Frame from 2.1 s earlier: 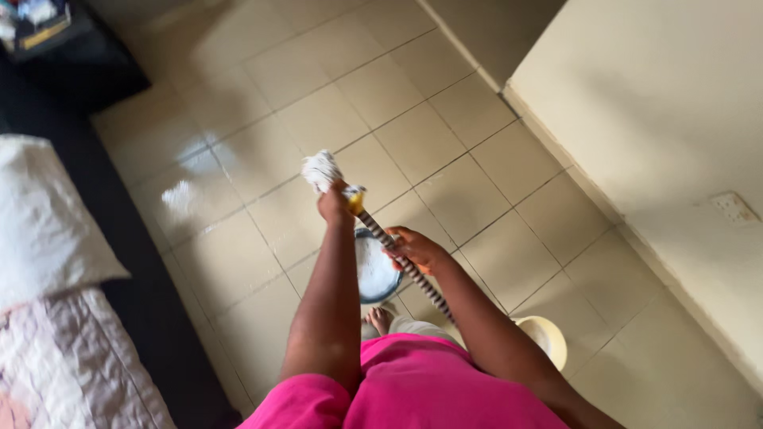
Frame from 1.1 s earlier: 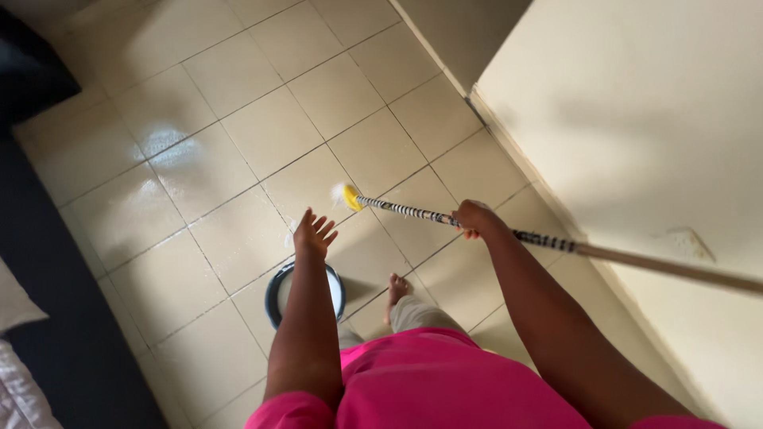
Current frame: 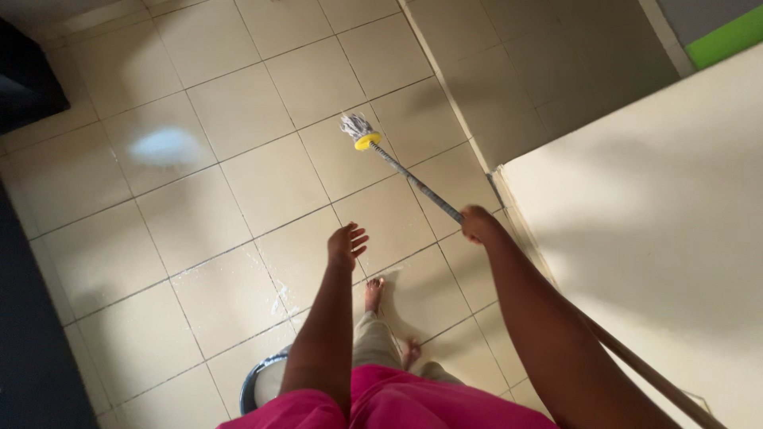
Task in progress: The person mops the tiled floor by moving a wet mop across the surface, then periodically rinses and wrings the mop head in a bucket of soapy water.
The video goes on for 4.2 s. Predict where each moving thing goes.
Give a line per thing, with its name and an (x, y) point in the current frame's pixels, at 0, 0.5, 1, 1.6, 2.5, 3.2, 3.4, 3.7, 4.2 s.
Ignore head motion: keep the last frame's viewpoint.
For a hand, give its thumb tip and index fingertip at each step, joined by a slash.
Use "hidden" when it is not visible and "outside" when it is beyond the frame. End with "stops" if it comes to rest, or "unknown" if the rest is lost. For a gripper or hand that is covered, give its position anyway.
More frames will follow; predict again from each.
string mop with wooden handle and yellow cap: (451, 211) (429, 181) (423, 119) (384, 109) (481, 102) (446, 133) (477, 124) (499, 130) (592, 227)
left hand: (350, 224)/(356, 226) (453, 228)/(434, 195) (451, 138)/(442, 131) (410, 133)/(409, 127) (492, 136)/(487, 130) (483, 159)/(468, 160) (507, 155)/(490, 154) (513, 175)/(502, 160) (610, 249)/(595, 243)
right hand: (466, 232)/(460, 214) (508, 256)/(498, 231) (478, 174)/(484, 179) (457, 135)/(447, 130) (513, 140)/(514, 134) (568, 143)/(557, 163) (572, 151)/(561, 166) (537, 186)/(533, 189) (701, 258)/(690, 269)

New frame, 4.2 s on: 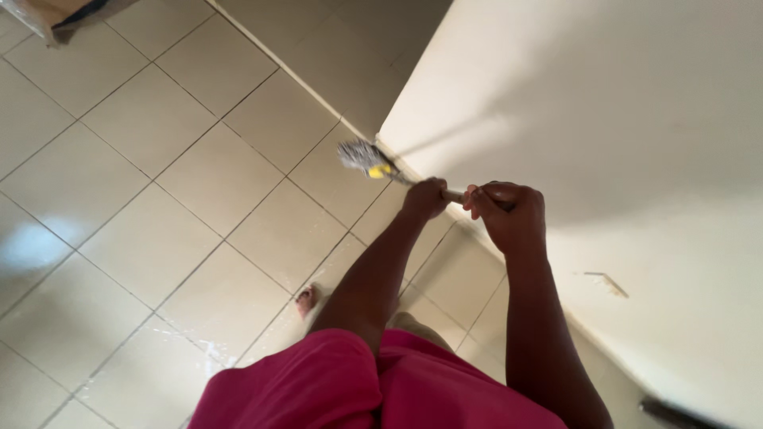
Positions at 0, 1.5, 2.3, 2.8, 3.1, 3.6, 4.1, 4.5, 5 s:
string mop with wooden handle and yellow cap: (411, 185) (331, 173) (281, 215) (354, 233) (427, 217) (387, 273) (335, 308) (373, 259) (383, 296)
left hand: (454, 192)/(442, 191) (372, 177)/(358, 173) (335, 199)/(332, 201) (388, 218)/(385, 217) (449, 207)/(449, 205) (422, 250)/(416, 249) (374, 285)/(367, 280) (418, 237)/(409, 227) (435, 273)/(428, 271)
right hand: (474, 191)/(471, 204) (413, 193)/(410, 195) (373, 179)/(369, 182) (455, 243)/(459, 244) (514, 240)/(513, 242) (503, 250)/(513, 275) (469, 294)/(469, 300) (479, 311)/(480, 311) (516, 292)/(527, 300)

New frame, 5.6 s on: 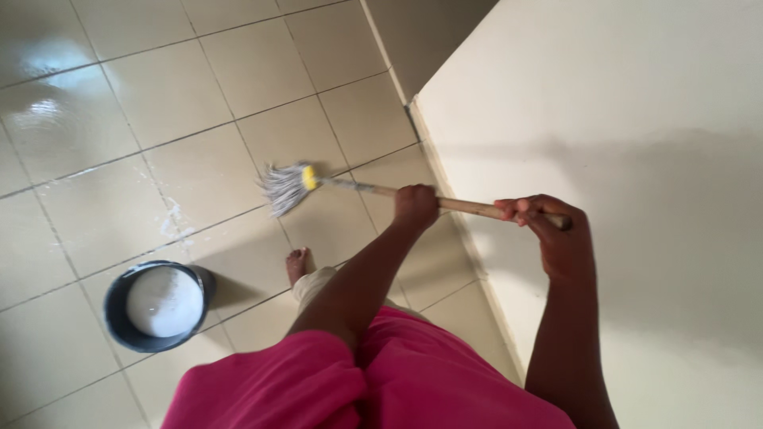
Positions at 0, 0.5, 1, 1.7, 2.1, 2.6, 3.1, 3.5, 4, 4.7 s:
string mop with wooden handle and yellow cap: (391, 192) (466, 205) (369, 201) (151, 34) outside outside outside outside outside outside
left hand: (433, 202)/(429, 205) (491, 219)/(482, 212) (409, 193)/(407, 194) (230, 83)/(229, 77) (109, 51)/(107, 45) outside outside (47, 90)/(41, 86) (87, 7)/(88, 15) (56, 91)/(48, 81)
right hand: (520, 211)/(520, 215) (529, 238)/(531, 236) (492, 195)/(488, 194) (182, 49)/(177, 44) outside outside outside outside outside outside

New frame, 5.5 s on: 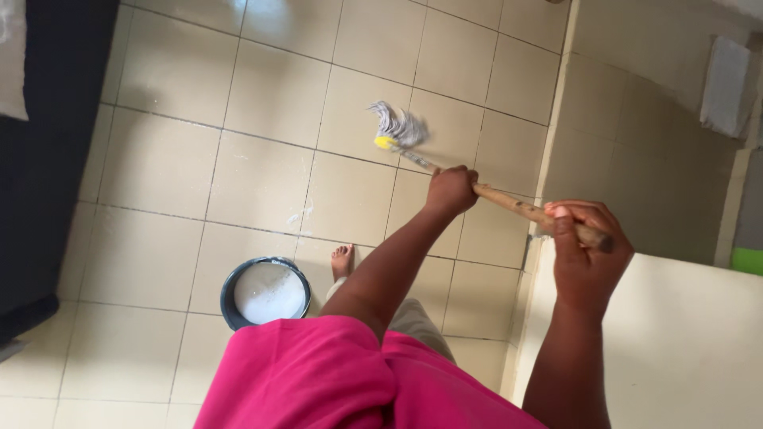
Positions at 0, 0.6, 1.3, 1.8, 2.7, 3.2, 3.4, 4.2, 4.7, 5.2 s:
string mop with wooden handle and yellow cap: (439, 173) (333, 222) (467, 329) (360, 326) (359, 359) outside outside (130, 213) (62, 230) (73, 165)
left hand: (487, 184)/(472, 186) (374, 217)/(366, 212) (499, 298)/(490, 295) (397, 295)/(385, 282) (368, 325)/(361, 303) (394, 389)/(389, 373) (377, 389)/(374, 378) (212, 219)/(221, 219) (175, 226)/(182, 223) (194, 190)/(188, 182)
right hand: (557, 209)/(552, 212) (440, 281)/(441, 282) (610, 400)/(603, 403) (475, 381)/(469, 385) outside outside outside (162, 303)/(154, 313) (50, 335)/(47, 336) (35, 268)/(38, 269)

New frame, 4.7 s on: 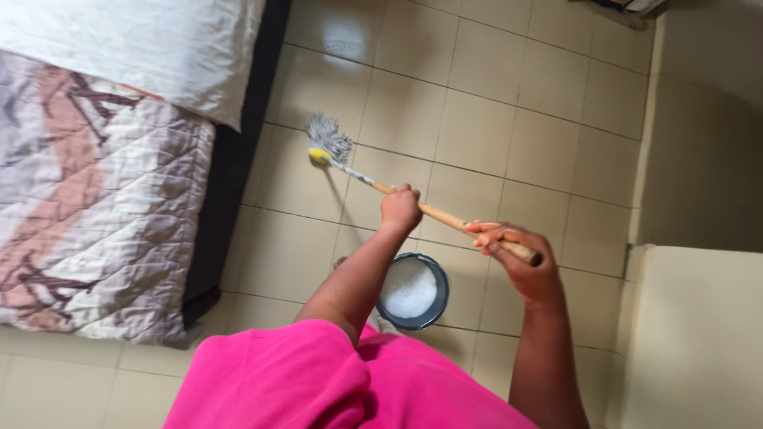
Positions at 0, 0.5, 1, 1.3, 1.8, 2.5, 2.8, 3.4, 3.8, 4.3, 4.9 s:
string mop with wooden handle and yellow cap: (386, 189) (412, 139) (403, 39) outside outside (276, 70) (283, 173) (275, 247) (272, 172) (308, 72) (327, 74)
left hand: (416, 200)/(418, 198) (448, 168)/(443, 162) (438, 86)/(423, 79) (410, 36)/(393, 37) (366, 1)/(345, 7) (338, 79)/(326, 92) (342, 158)/(328, 167) (323, 218)/(323, 217) (334, 168)/(334, 161) (357, 97)/(358, 85) (390, 90)/(381, 94)
right hand: (485, 240)/(481, 242) (501, 188)/(499, 189) (437, 58)/(442, 61) outside outside (322, 49)/(349, 56) (347, 165)/(372, 165) (346, 223)/(361, 219) (373, 112)/(364, 132) (355, 62)/(356, 63) (382, 49)/(389, 52)

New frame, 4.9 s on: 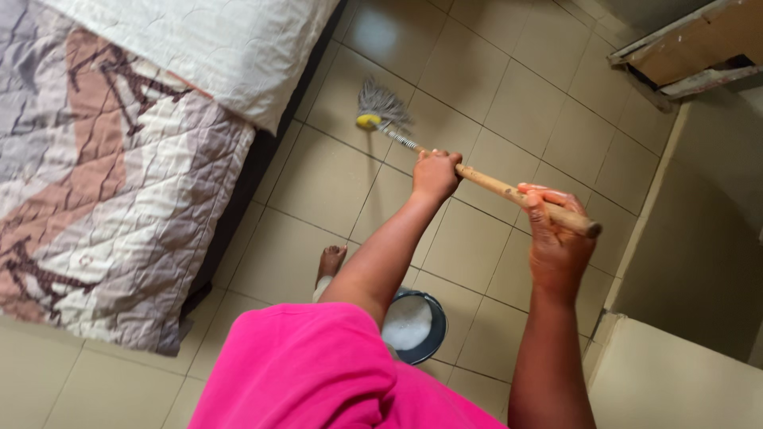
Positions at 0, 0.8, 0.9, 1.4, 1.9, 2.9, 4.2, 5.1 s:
string mop with wooden handle and yellow cap: (426, 154) (434, 346) (422, 357) (394, 368) (435, 418) (453, 377) outside outside
left hand: (470, 167)/(457, 165) (458, 314)/(457, 306) (452, 325)/(451, 316) (419, 339)/(418, 334) (463, 395)/(465, 389) (467, 364)/(467, 347) (430, 405)/(428, 395) outside
right hand: (530, 195)/(533, 196) outside outside outside outside outside outside outside

